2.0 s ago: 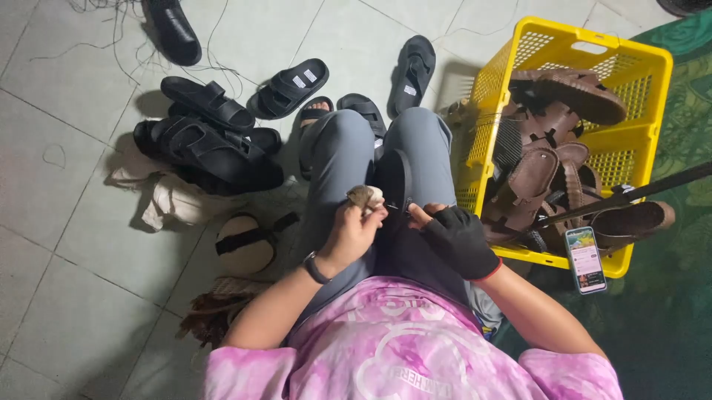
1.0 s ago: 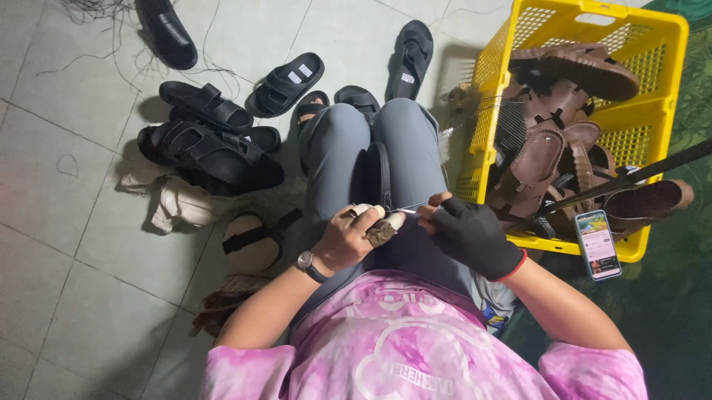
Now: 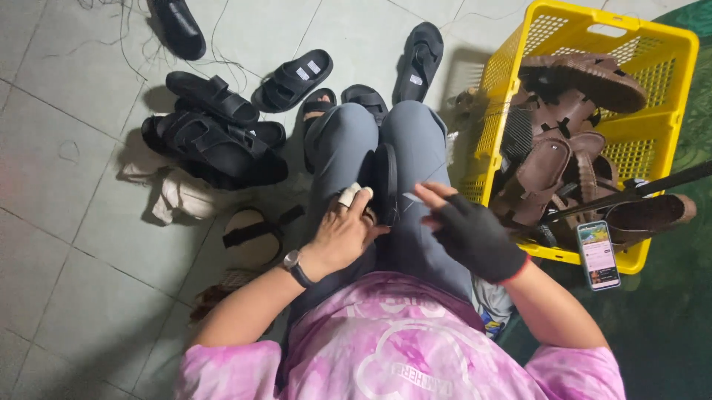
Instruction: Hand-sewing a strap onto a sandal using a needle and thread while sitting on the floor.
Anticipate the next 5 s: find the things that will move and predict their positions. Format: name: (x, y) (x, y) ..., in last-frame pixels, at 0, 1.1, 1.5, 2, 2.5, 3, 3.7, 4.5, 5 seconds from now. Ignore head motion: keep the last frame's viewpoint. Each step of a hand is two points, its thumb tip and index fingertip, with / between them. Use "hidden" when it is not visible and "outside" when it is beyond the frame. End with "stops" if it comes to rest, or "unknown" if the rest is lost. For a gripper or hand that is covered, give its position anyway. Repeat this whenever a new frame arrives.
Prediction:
black sandal with strap: (385, 184) (382, 193) (383, 194) (381, 199) (378, 191) stops
wooden-handled sewing awl: (421, 201) (405, 209) (405, 209) (406, 216) (410, 210) (406, 215) (405, 239) (406, 229) (407, 223)
black sewing thread: (403, 207) hidden hidden hidden (382, 216) (388, 212) (398, 217) (384, 224) (391, 220)
left hand: (387, 233)/(365, 221) (387, 230)/(386, 160) (390, 232)/(392, 162) (397, 234)/(398, 164) (378, 221)/(364, 217) (384, 224)/(383, 216) (368, 226)/(366, 224) (380, 238)/(353, 209) (384, 231)/(377, 230)
right hand: (424, 222)/(414, 183) (421, 224)/(399, 202) (430, 225)/(404, 202) (427, 224)/(393, 197) (419, 223)/(415, 206) (409, 216)/(411, 209) (413, 249)/(395, 229) (486, 225)/(489, 185) (415, 235)/(415, 227)

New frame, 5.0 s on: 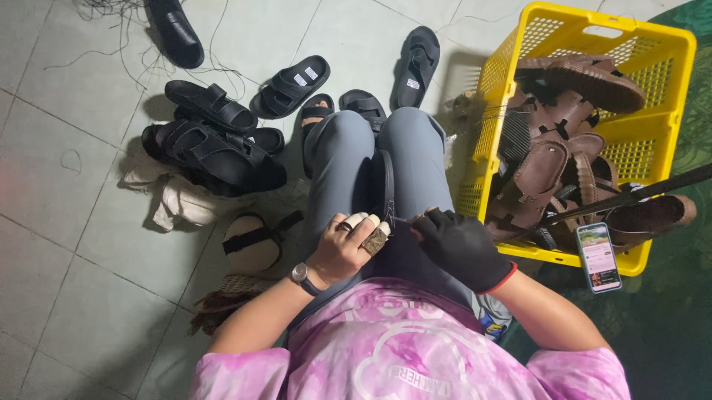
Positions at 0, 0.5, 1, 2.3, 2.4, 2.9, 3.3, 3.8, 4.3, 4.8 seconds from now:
black sandal with strap: (383, 187) (383, 187) (383, 187) (388, 203) (388, 203) (385, 209) (378, 198) stops
wooden-handled sewing awl: (412, 222) (422, 203) (414, 222) (424, 220) (424, 220) (409, 221) (412, 213) (453, 203) (414, 220) (416, 222)
black sewing thread: (396, 219) (386, 205) (375, 188) hidden hidden hidden (315, 218) (420, 209) (393, 216) (394, 221)
left hand: (389, 230)/(382, 230) (386, 228)/(366, 220) (366, 105)/(387, 122) (406, 242)/(404, 169) (405, 244)/(406, 169) (406, 244)/(400, 179) (389, 236)/(399, 230) (385, 212)/(382, 209) (383, 221)/(379, 226) (383, 238)/(363, 215)
right hand: (419, 234)/(420, 226) (437, 229)/(414, 185) (402, 231)/(398, 222) (453, 246)/(434, 224) (453, 242)/(423, 217) (426, 227)/(407, 205) (424, 223)/(410, 201) (471, 234)/(450, 210) (428, 239)/(421, 218) (522, 172)/(524, 152)

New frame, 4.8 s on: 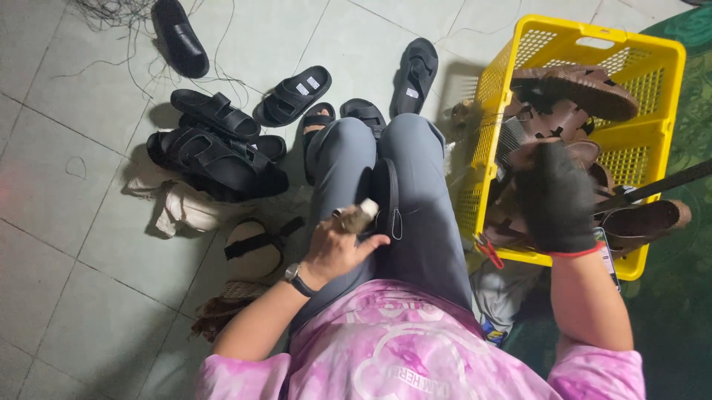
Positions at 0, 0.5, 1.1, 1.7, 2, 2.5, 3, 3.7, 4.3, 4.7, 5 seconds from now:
wooden-handled sewing awl: (419, 223) (421, 226) (410, 221) (411, 220) (412, 222) (413, 222) (423, 215) (415, 218) (403, 243) (404, 210) (414, 294)
black sewing thread: (397, 222) hidden hidden hidden hidden hidden (385, 202) (399, 215) (420, 204) (388, 207) (394, 240)
left hand: (387, 239)/(367, 217) (365, 182)/(387, 188) (373, 212)/(366, 152) (396, 243)/(398, 167) (400, 241)/(400, 168) (403, 245)/(401, 173) (360, 193)/(344, 174) (399, 226)/(384, 215) (382, 219)/(374, 222) (377, 222)/(372, 219) (283, 196)/(280, 199)
right hand: (524, 174)/(525, 154) (408, 237)/(407, 230) (424, 235)/(407, 207) (429, 241)/(412, 218) (431, 239)/(412, 211) (418, 236)/(415, 204) (432, 229)/(426, 204) (429, 232)/(413, 206) (415, 260)/(406, 247) (405, 221)/(405, 214) (413, 303)/(428, 304)

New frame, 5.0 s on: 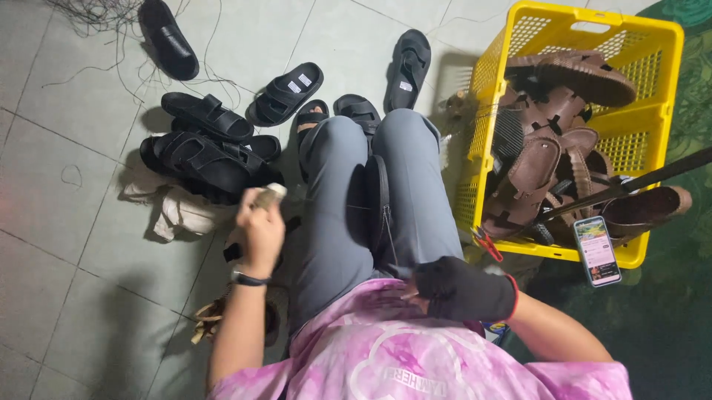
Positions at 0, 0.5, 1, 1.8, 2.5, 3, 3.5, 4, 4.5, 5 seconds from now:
wooden-handled sewing awl: (412, 293) (401, 232) (415, 227) hidden hidden hidden hidden hidden hidden hidden
red thread snips: (487, 244) (487, 244) (487, 244) (476, 228) (429, 236) (386, 208) (389, 213) (364, 212) (351, 223) (488, 182)
black sewing thread: (390, 239) (386, 217) hidden hidden hidden (321, 208) (328, 212) hidden hidden hidden
left hand: (278, 198)/(275, 201) (367, 224)/(364, 192) (380, 230)/(364, 215) (386, 222)/(369, 182) (383, 212)/(368, 207) (376, 243)/(371, 245) (366, 241)/(363, 246) (345, 226)/(333, 236) (340, 235)/(340, 239) (251, 290)/(250, 291)
right hand: (410, 302)/(426, 303) (391, 247)/(398, 213) (412, 231)/(404, 220) (480, 242)/(486, 221) (427, 246)/(420, 218) (394, 216)/(383, 186) (391, 218)/(386, 199) (384, 207)/(382, 198) (357, 191)/(368, 172) (472, 192)/(486, 172)

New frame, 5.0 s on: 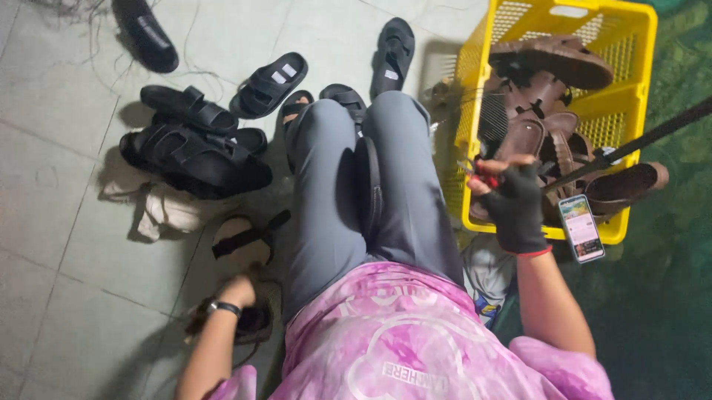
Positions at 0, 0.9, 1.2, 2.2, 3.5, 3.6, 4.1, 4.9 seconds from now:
black sandal with strap: (368, 189) (367, 178) (367, 171) (376, 178) (379, 173) (379, 174) (371, 184) (371, 184)
wooden-handled sewing awl: hidden hidden hidden hidden (397, 239) (397, 239) (419, 257) (419, 257)
red thread snips: (481, 176) (469, 223) (474, 225) hidden (471, 232) stops
left hand: (247, 295)/(247, 297) (406, 190)/(375, 136) (378, 182)/(364, 133) (399, 260)/(371, 192) (402, 255)/(377, 192) (399, 256)/(375, 194) (335, 199)/(324, 181) (338, 206)/(334, 201)
right hand: (466, 186)/(478, 165) (463, 230)/(474, 220) (478, 223)/(485, 209) (428, 204)/(431, 183) (406, 251)/(400, 234) (403, 252)/(400, 234) (467, 96)/(470, 91) (463, 110)/(465, 106)

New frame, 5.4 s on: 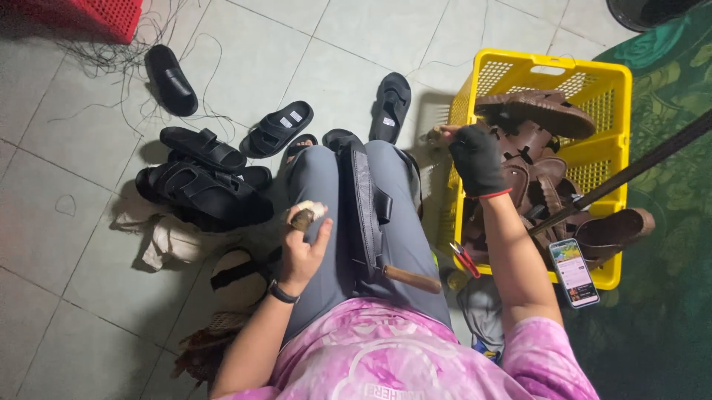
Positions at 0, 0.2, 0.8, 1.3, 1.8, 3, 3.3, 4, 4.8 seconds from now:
wooden-handled sewing awl: (411, 279) (411, 279) (411, 279) (411, 279) (411, 279) (398, 257) (411, 257) (439, 258) (430, 263)
black sewing thread: hidden hidden (304, 210) (351, 238) (318, 233) (376, 255) (405, 276) (405, 264) (404, 251)
left hand: (333, 220)/(327, 211) (347, 209)/(341, 168) (220, 256)/(215, 257) (217, 284)/(219, 285) (202, 256)/(191, 250) (366, 262)/(363, 244) (376, 269)/(362, 232) (388, 275)/(361, 214) (397, 284)/(365, 222)
right hand: (441, 137)/(439, 130) (397, 199)/(386, 188) (408, 276)/(404, 265) (491, 204)/(494, 202) (419, 233)/(412, 230) (417, 279)/(414, 266) (503, 282)/(493, 245) (438, 264)/(433, 248) (455, 294)/(449, 274)

